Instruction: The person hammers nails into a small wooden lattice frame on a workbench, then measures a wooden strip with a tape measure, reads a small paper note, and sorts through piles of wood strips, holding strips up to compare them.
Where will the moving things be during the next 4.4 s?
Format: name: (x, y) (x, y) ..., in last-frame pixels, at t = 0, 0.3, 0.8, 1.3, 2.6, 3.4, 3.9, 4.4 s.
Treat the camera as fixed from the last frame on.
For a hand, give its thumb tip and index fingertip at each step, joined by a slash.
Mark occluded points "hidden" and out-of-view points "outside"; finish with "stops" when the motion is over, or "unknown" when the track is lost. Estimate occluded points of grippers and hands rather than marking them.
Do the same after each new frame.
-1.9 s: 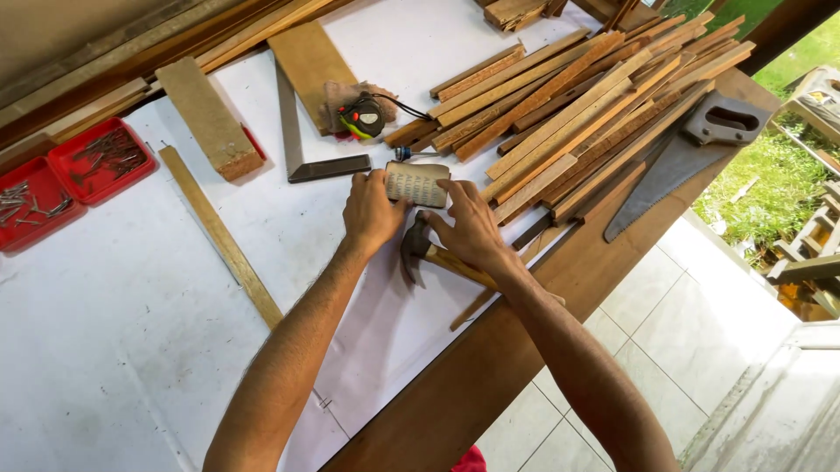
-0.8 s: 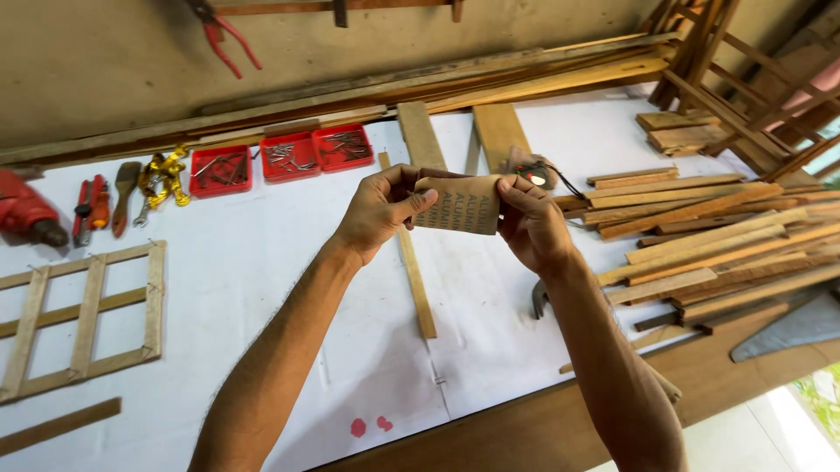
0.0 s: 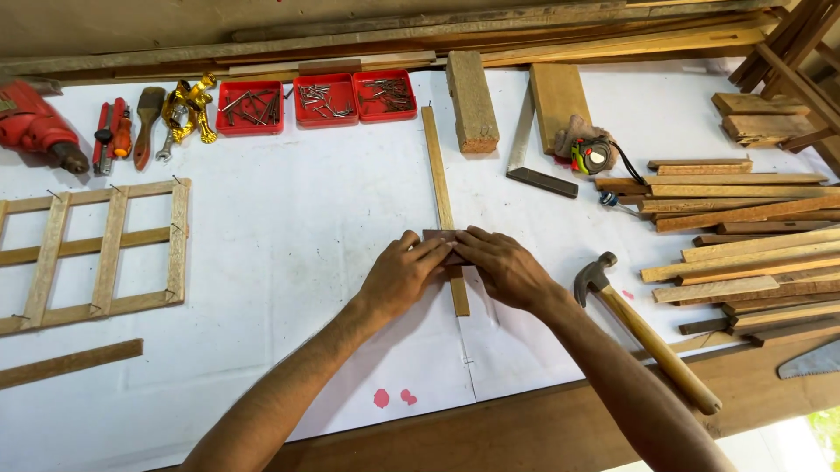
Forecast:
folded sandpaper piece with printed back: (444, 246) (450, 233) (440, 175) (446, 224) (444, 222) (442, 188) (449, 226) (440, 174)
left hand: (443, 274)/(448, 246) (437, 259)/(443, 234) (422, 196)/(429, 173) (430, 241)/(433, 220) (426, 236)/(435, 212) (427, 200)/(432, 177) (429, 247)/(436, 226) (421, 194)/(429, 172)
right hand: (477, 260)/(453, 242) (462, 252)/(450, 230) (451, 189)/(440, 169) (475, 235)/(448, 219) (467, 234)/(448, 218) (453, 193)/(443, 182) (469, 243)/(451, 225) (458, 183)/(443, 173)

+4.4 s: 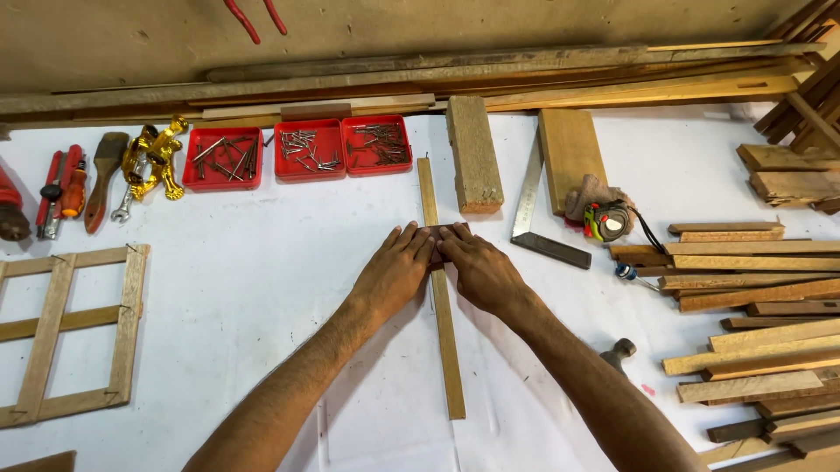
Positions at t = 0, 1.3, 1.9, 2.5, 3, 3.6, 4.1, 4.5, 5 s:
folded sandpaper piece with printed back: (438, 243) (434, 240) (441, 320) (434, 243) (444, 332) (432, 230) (483, 247) (594, 276) (605, 290)
left hand: (416, 265)/(426, 238) (409, 252)/(423, 233) (424, 356)/(435, 325) (422, 266)/(427, 240) (423, 364)/(435, 336) (409, 247)/(424, 224) (468, 231)/(465, 213) (603, 278)/(613, 230) (609, 306)/(596, 273)
right hand: (458, 255)/(442, 242) (455, 256)/(438, 234) (479, 349)/(449, 326) (456, 259)/(437, 243) (482, 364)/(452, 337) (444, 249)/(435, 224) (502, 250)/(496, 242) (619, 267)/(612, 265) (625, 289)/(648, 269)

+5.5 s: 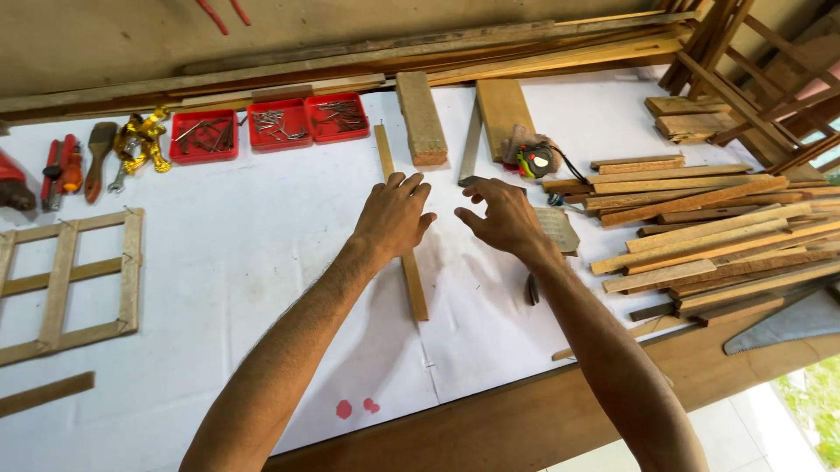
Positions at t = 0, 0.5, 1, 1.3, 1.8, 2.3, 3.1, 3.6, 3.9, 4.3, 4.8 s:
long light wooden strip: (403, 236) (396, 223) (407, 224) (347, 204) (142, 257) (143, 275) (297, 228) (298, 211) stops
left hand: (431, 219)/(421, 190) (378, 250)/(371, 227) (385, 237)/(379, 212) (340, 195)/(338, 192) outside/(7, 223) outside (239, 261)/(213, 237) (256, 246)/(229, 219) (260, 245)/(232, 218) (260, 247)/(231, 220) (254, 255)/(227, 224)
right hand: (457, 211)/(469, 193) (390, 240)/(407, 222) (407, 242)/(420, 226) (361, 249)/(373, 222) (212, 294)/(198, 265) (210, 293)/(188, 276) (311, 235)/(298, 225) (311, 211)/(298, 201) (308, 206)/(298, 197) (314, 209)/(300, 199) (313, 214)/(299, 197)

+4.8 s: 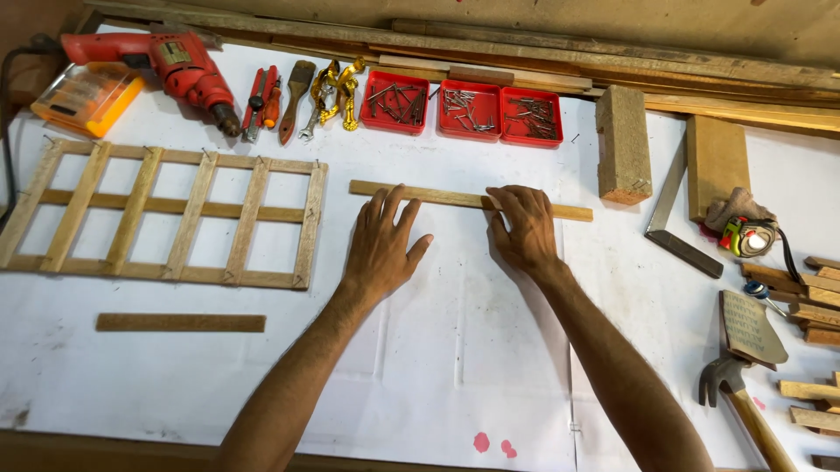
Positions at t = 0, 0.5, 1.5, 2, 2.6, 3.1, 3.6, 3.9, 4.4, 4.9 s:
short brown wooden strip: (181, 323) (181, 323) (229, 322) (334, 280) (503, 259) (526, 273) (534, 276) (543, 289) (557, 279) (513, 292)
left hand: (430, 239)/(414, 199) (253, 284)/(226, 258) (186, 327)/(185, 330) (296, 279)/(255, 259) (460, 232)/(467, 225) (489, 257)/(486, 256) (497, 272)/(494, 263) (512, 281)/(499, 280) (513, 242)/(518, 230) (479, 269)/(477, 266)
right hand: (496, 213)/(490, 192) (305, 270)/(283, 242) (259, 321)/(254, 313) (363, 289)/(362, 285) (550, 286)/(542, 284) (571, 291)/(568, 280) (581, 297)/(578, 289) (586, 304)/(587, 298) (600, 304)/(582, 291) (556, 318)/(549, 305)

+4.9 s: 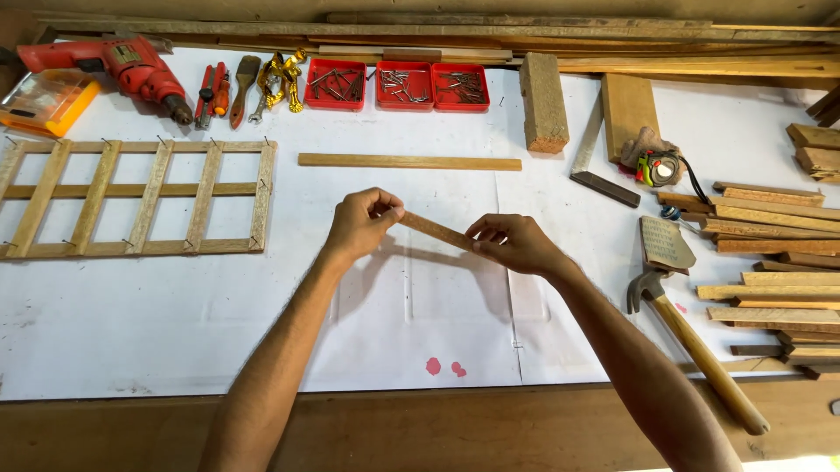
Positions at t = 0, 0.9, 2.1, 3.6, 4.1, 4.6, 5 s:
short brown wooden strip: (438, 232) (452, 199) (573, 237) stops
long light wooden strip: hidden hidden hidden (809, 260) (822, 261) outside (831, 259)
left hand: (402, 211)/(400, 210) (410, 181)/(408, 179) (577, 229)/(568, 200) (733, 264)/(729, 252) (701, 279)/(698, 265) (724, 278)/(731, 266) (741, 267)/(724, 250)
right hand: (475, 246)/(469, 237) (493, 225)/(491, 221) (588, 246)/(589, 243) (793, 281)/(806, 265) (792, 286)/(815, 267) (794, 291)/(816, 271) (788, 291)/(802, 265)

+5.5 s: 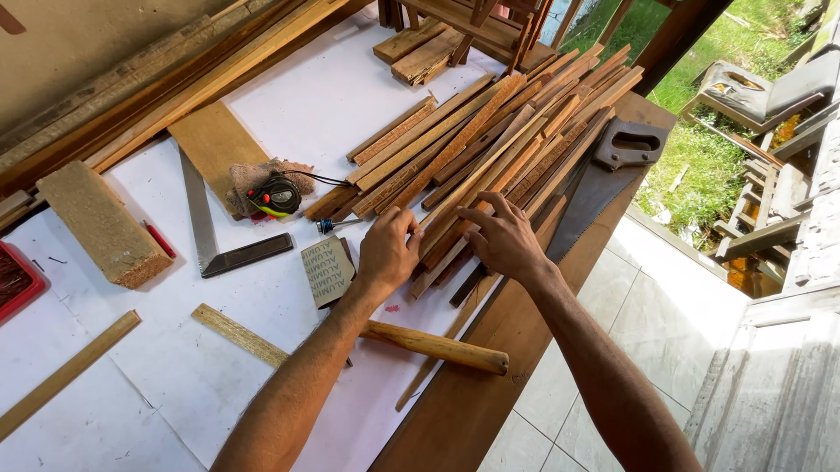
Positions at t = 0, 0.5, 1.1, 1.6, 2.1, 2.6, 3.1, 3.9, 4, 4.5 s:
long light wooden strip: (478, 170) (483, 175) (475, 183) (339, 264) (26, 462) outside outside outside outside outside
left hand: (422, 233)/(415, 233) (428, 248)/(427, 247) (421, 243)/(410, 239) (219, 330)/(211, 328) outside outside outside outside outside outside
right hand: (466, 233)/(461, 210) (467, 236)/(465, 215) (467, 232)/(464, 210) (369, 245)/(372, 230) (31, 444)/(35, 429) outside outside outside outside outside

